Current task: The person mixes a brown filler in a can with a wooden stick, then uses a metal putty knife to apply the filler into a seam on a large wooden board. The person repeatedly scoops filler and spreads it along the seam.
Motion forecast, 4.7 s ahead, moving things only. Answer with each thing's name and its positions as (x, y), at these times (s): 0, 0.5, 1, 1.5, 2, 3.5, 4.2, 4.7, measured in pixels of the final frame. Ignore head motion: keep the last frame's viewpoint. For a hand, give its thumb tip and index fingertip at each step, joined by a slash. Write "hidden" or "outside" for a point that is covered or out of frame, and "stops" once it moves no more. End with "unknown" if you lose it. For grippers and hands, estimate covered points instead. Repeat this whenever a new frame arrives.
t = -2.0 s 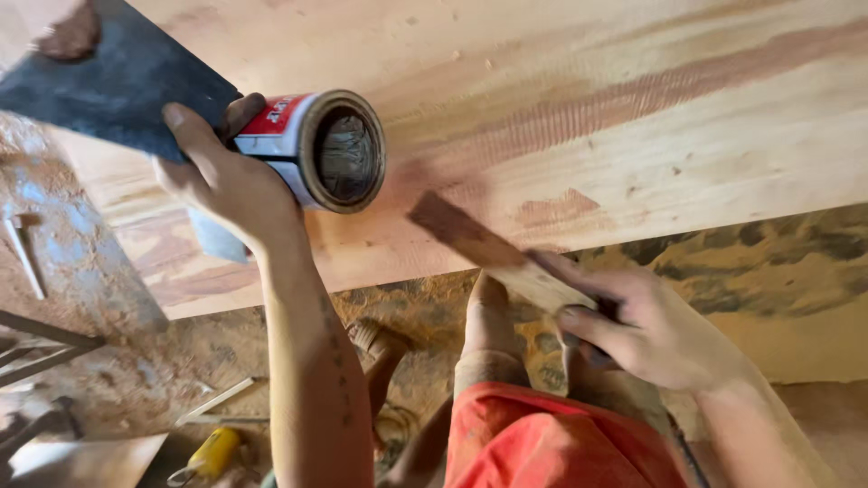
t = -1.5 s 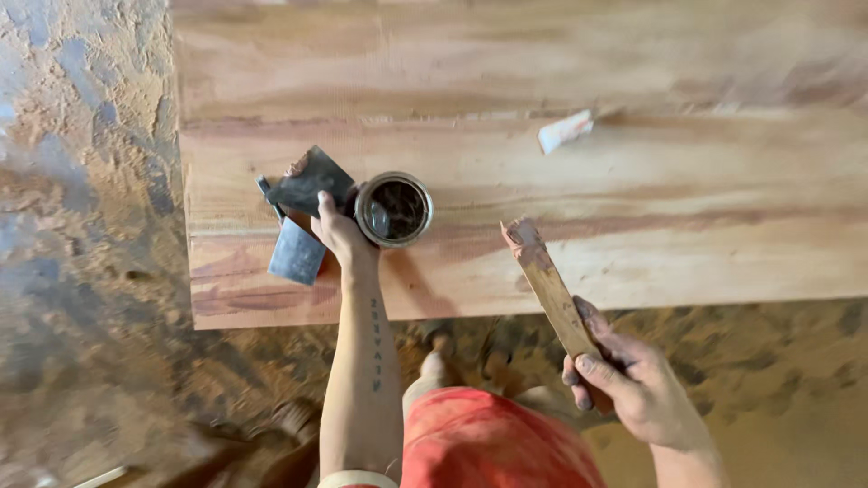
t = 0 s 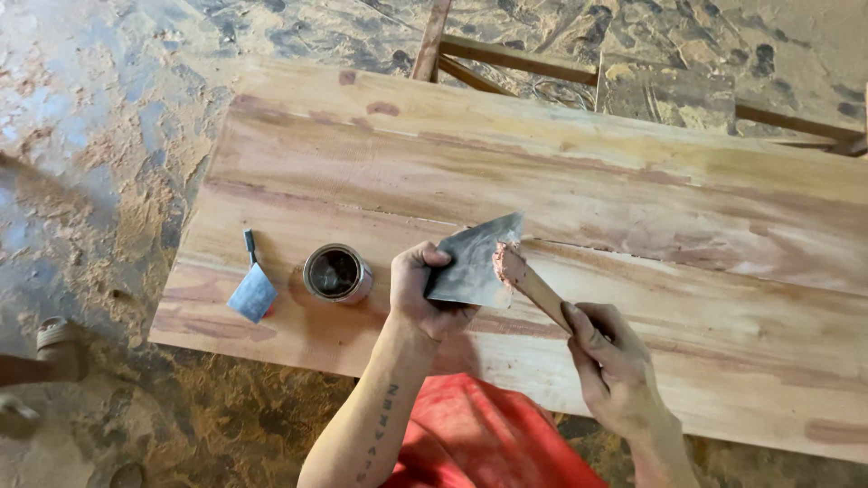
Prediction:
wide flat metal scraper blade: (477, 264) (463, 266) (450, 272) (429, 283) (413, 282) (424, 284) (407, 286) (251, 321)
wide wooden mixing stick: (540, 291) (539, 305) (495, 293) (486, 308) (481, 312) (498, 309) (494, 347) (393, 296)
left hand: (438, 258)/(469, 234) (428, 258)/(465, 239) (415, 273)/(447, 252) (395, 282)/(423, 265) (379, 279)/(405, 264) (392, 281)/(410, 273) (378, 279)/(405, 264) (221, 340)/(238, 308)
right hand: (575, 339)/(567, 308) (594, 359)/(579, 325) (507, 354)/(499, 307) (519, 373)/(508, 329) (528, 379)/(508, 334) (525, 353)/(508, 326) (534, 395)/(520, 356) (418, 323)/(417, 291)

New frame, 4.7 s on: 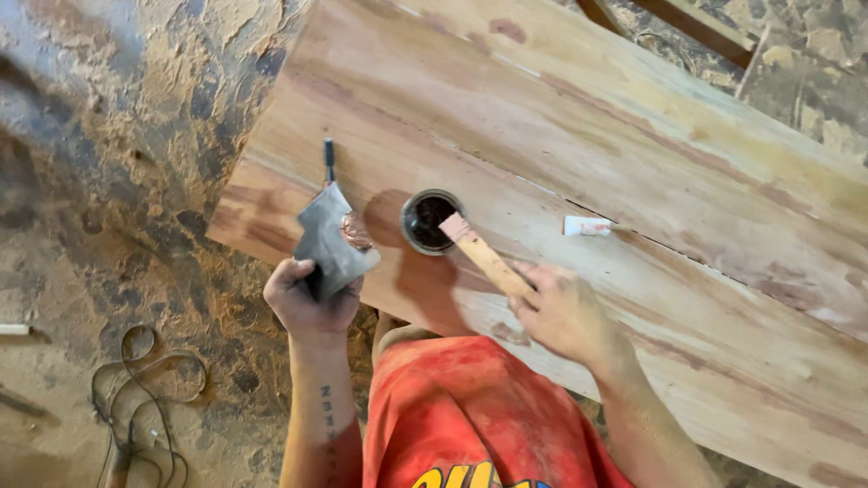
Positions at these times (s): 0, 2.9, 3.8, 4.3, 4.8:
wide flat metal scraper blade: (335, 251) (455, 178) (496, 141) (502, 134) (506, 140)
white hardener tube with red print: (587, 226) hidden (538, 218) (531, 224) (527, 230)
thin wooden applicator stick: (623, 228) hidden (708, 302) (712, 322) (754, 314)
left hand: (303, 264)/(323, 233) (433, 211)/(446, 149) (497, 152)/(523, 164) (497, 145)/(523, 165) (496, 154)/(521, 172)
right hand: (512, 298)/(515, 262) (544, 136)/(559, 125) (601, 305)/(682, 267) (659, 297)/(692, 297) (737, 306)/(746, 297)

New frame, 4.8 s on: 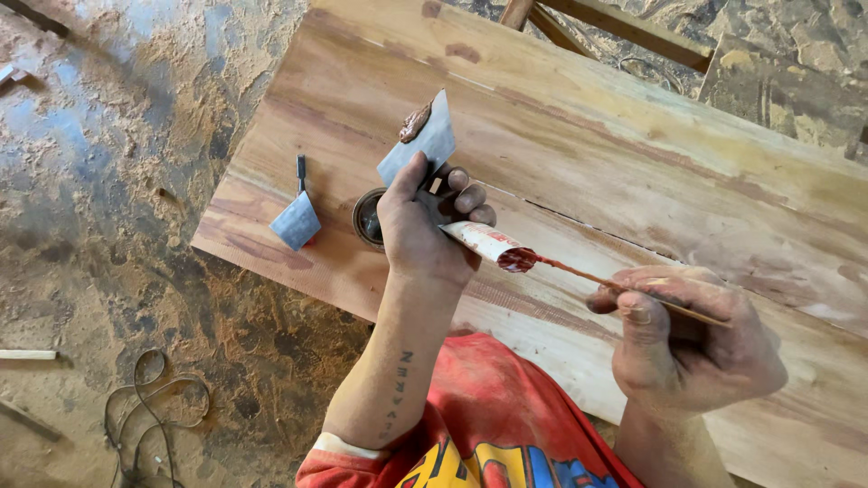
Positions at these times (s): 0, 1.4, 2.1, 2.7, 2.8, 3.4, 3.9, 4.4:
wide flat metal scraper blade: (422, 142) (439, 138) (517, 248) (534, 257) (531, 256) (528, 269) (483, 263) (511, 271)
white hardener tube with red print: (490, 245) (489, 262) (471, 338) (483, 354) (482, 354) (478, 360) (453, 349) (472, 350)
thin wooden applicator stick: (631, 291) (603, 296) (691, 270) (596, 276) (599, 283) (590, 305) (587, 304) (562, 300)
left hand: (415, 157)/(440, 173) (428, 156)/(450, 176) (460, 260)/(507, 218) (480, 250)/(554, 234) (478, 248)/(545, 230) (483, 255)/(535, 242) (448, 263)/(509, 248) (473, 266)/(529, 254)
right hand: (639, 292)/(658, 283) (620, 293)/(609, 301) (749, 313)/(748, 296) (631, 312)/(639, 308) (645, 315)/(649, 316) (630, 343)/(638, 333) (629, 339)/(626, 319) (589, 311)/(589, 306)

